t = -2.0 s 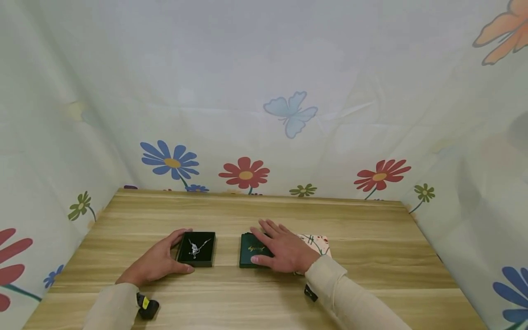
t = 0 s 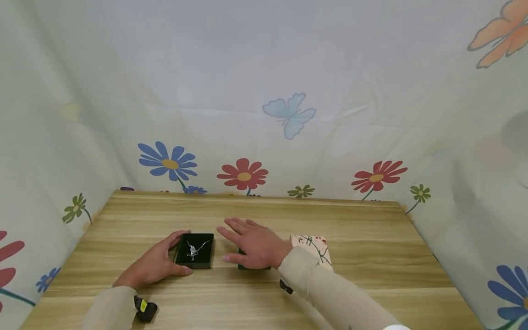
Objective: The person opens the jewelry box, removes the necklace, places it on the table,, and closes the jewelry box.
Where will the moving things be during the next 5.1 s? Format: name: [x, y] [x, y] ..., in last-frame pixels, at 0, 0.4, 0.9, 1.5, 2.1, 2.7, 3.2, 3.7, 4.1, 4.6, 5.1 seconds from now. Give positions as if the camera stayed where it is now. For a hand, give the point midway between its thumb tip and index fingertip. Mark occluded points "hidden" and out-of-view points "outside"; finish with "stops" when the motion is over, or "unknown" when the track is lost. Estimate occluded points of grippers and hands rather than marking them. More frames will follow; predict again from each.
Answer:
right hand: [217, 241] [205, 244] [192, 252] [189, 256] [191, 256] [193, 255] [196, 247] [196, 239] stops

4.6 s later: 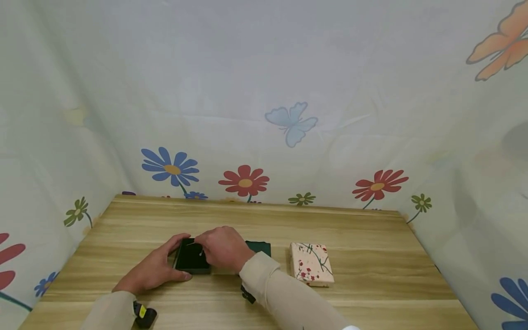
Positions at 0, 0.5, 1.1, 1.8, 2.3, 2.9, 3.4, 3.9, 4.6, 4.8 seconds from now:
silver pendant necklace: [200, 252] [200, 252] hidden hidden [199, 252] [190, 252] [189, 256] [194, 263] stops
right hand: [196, 243] [195, 245] [194, 248] [192, 243] [191, 242] [192, 249] [192, 259] [195, 245] [201, 245] [201, 244]

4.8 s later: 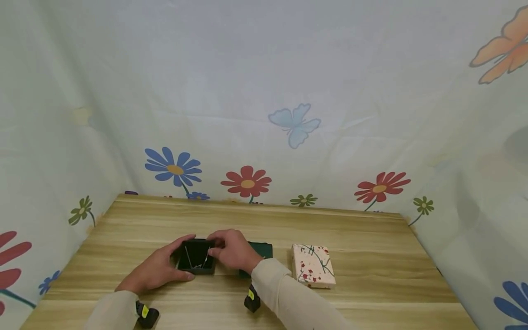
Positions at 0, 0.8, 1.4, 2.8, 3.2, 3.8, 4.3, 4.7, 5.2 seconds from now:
silver pendant necklace: [197, 263] [197, 256] [202, 250] [204, 248] [203, 250] stops
black square foam insert: [196, 253] [198, 248] [202, 242] stops
left hand: [193, 252] [191, 252] [192, 253] [185, 246] [189, 240] [189, 233] stops
right hand: [203, 244] [205, 236] [209, 230] [211, 227] [211, 228] [212, 228] [212, 229] [212, 228] [203, 231]

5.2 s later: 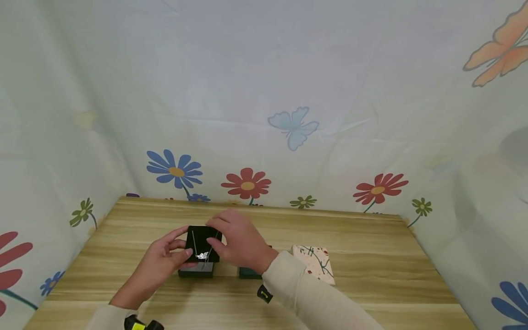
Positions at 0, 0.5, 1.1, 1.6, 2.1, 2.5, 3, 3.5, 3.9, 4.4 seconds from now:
silver pendant necklace: [201, 253] [197, 250] [196, 244] [196, 245] [196, 242] [198, 238] [200, 234] [202, 230] [203, 227] [206, 225]
right hand: [203, 231] [194, 254] [196, 254] [195, 257] [196, 253] [198, 240] [197, 230] [197, 226] [198, 224] [199, 220]

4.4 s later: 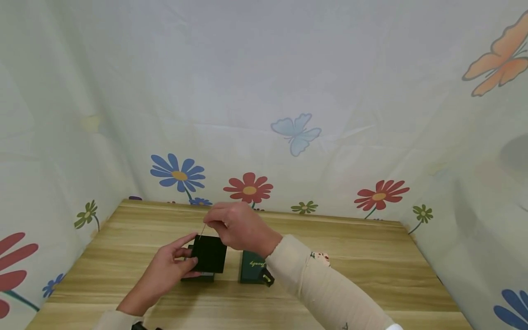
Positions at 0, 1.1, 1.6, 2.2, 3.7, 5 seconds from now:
silver pendant necklace: [209, 228] [210, 225] [212, 223] [212, 222] [222, 217] [232, 216]
black square foam insert: [208, 254] [207, 256] [207, 257] [206, 259] [211, 267] [204, 261]
left hand: [195, 243] [193, 248] [193, 248] [193, 250] [198, 257] [190, 253]
right hand: [202, 224] [202, 217] [203, 212] [204, 206] [219, 187] [227, 182]

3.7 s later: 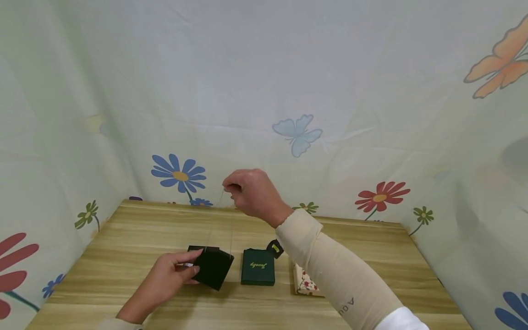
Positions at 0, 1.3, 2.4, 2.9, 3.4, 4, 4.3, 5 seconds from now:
silver pendant necklace: [224, 218] [233, 217] [237, 217] [246, 212] [236, 224] [236, 232] [236, 224] [237, 212]
black square foam insert: [212, 268] [205, 262] [196, 254] stops
left hand: [199, 258] [190, 254] [181, 250] [179, 251] stops
right hand: [221, 187] [228, 183] [235, 184] [235, 192] [234, 198] [231, 204] [229, 203] [231, 199]

